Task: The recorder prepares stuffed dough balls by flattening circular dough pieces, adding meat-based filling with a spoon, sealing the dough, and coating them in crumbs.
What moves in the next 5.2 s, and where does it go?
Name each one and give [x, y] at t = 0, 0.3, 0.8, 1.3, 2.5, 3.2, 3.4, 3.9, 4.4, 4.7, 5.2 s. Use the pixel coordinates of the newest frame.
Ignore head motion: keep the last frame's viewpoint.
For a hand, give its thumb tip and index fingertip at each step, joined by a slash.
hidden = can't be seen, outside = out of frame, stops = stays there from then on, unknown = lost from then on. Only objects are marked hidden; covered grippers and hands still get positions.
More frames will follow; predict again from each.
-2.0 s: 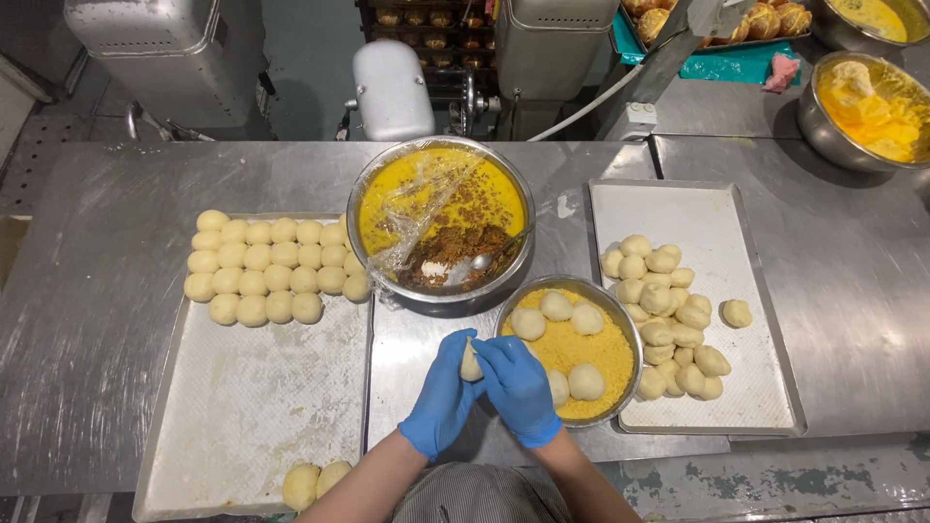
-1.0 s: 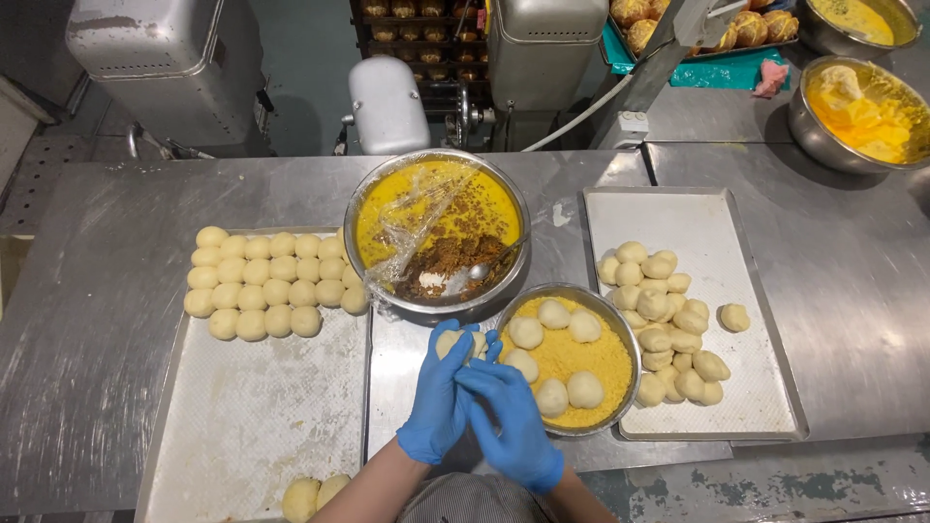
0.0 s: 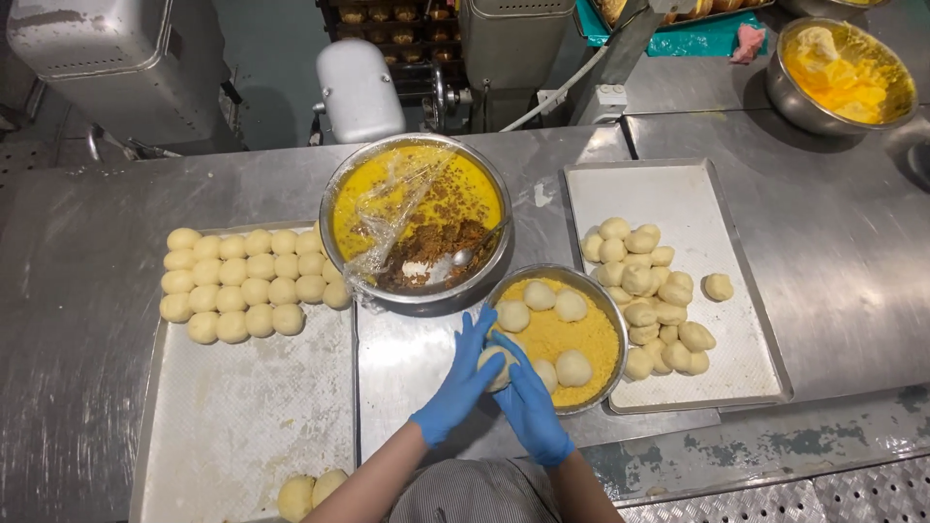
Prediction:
stuffed dough ball: [496, 368] [599, 336] [596, 339] [582, 321] stops
plain dough piece: [202, 328] [202, 328] [202, 328] [202, 328] [152, 327] [332, 374] [382, 383] [371, 363] [374, 352] [381, 346] [387, 354]
left hand: [498, 361]/[487, 313] [485, 367]/[461, 324] [461, 367]/[449, 333] [438, 372]/[437, 349] [174, 312]/[176, 316] [368, 373]/[365, 348] [405, 385]/[398, 378] [401, 407]/[410, 375] [417, 383]/[415, 360] [412, 380]/[416, 353] [413, 381]/[418, 349]
right hand: [515, 366]/[504, 335] [585, 347]/[597, 323] [601, 345]/[598, 325] [566, 312]/[574, 288] [459, 383]/[464, 349] [402, 397]/[406, 362] [427, 379]/[434, 356] [412, 408]/[410, 376] [416, 383]/[413, 359] [425, 379]/[417, 348] [426, 386]/[414, 352]

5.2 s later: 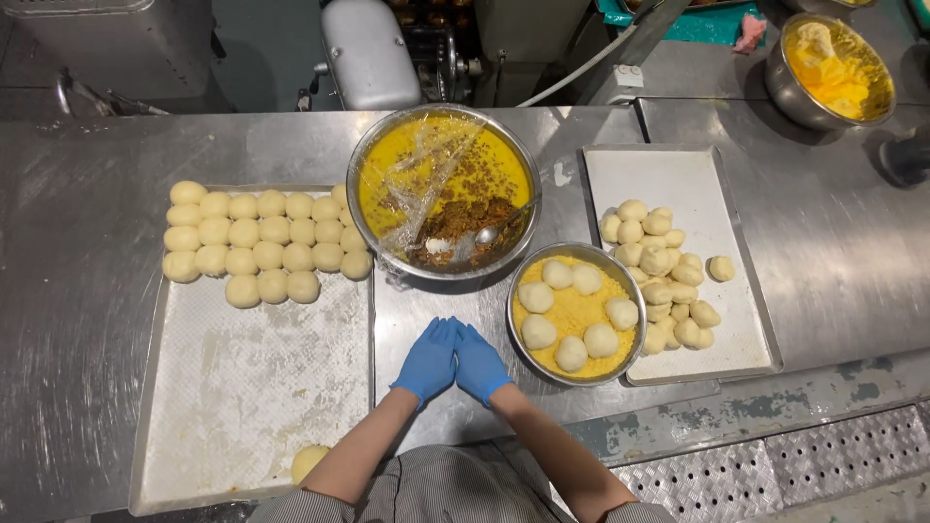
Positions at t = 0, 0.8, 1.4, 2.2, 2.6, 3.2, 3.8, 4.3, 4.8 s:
plain dough piece: [449, 328] [454, 339] [452, 333] hidden hidden [454, 348] [454, 346] [461, 363] [468, 361]
left hand: [447, 353]/[451, 322] [441, 371]/[441, 338] [451, 374]/[449, 347] [450, 359]/[455, 321] [452, 353]/[445, 318] [445, 371]/[437, 332] [439, 402]/[440, 366] [444, 413]/[449, 382] [467, 355]/[467, 316]
right hand: [461, 359]/[449, 324] [457, 385]/[451, 342] [468, 377]/[461, 345] [461, 359]/[458, 320] [458, 352]/[449, 314] [468, 380]/[462, 338] [450, 406]/[467, 365] [458, 421]/[458, 381] [457, 362]/[472, 326]

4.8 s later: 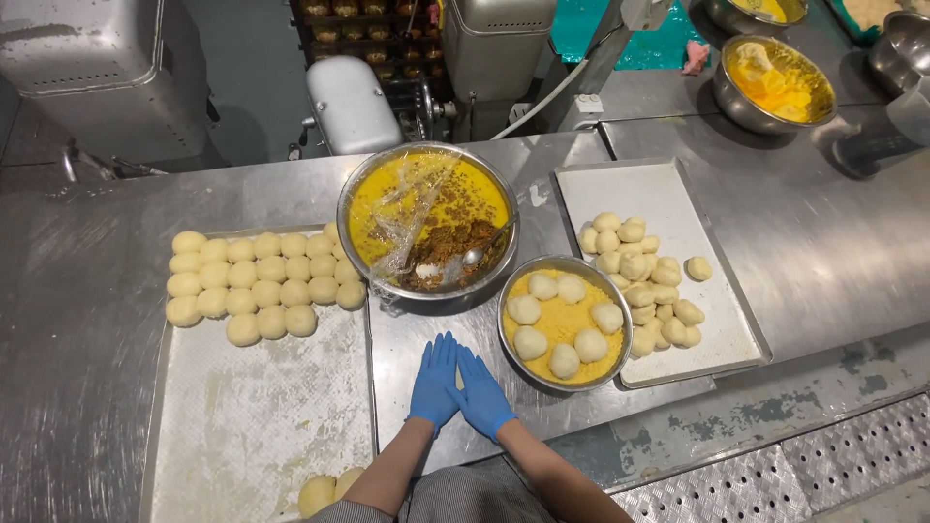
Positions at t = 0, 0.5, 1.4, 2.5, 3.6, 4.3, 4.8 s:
plain dough piece: [453, 374] [460, 371] [449, 386] [471, 361] [466, 368] [454, 376] [463, 402]
left hand: [460, 378]/[455, 341] [462, 380]/[454, 340] [444, 368]/[437, 364] [435, 355]/[440, 346] [459, 357]/[461, 347] [453, 366]/[462, 356] [424, 394]/[462, 369]
right hand: [449, 385]/[461, 348] [454, 385]/[462, 350] [466, 405]/[467, 366] [522, 342]/[509, 340] [503, 343]/[477, 343] [491, 344]/[480, 325] [471, 381]/[468, 367]

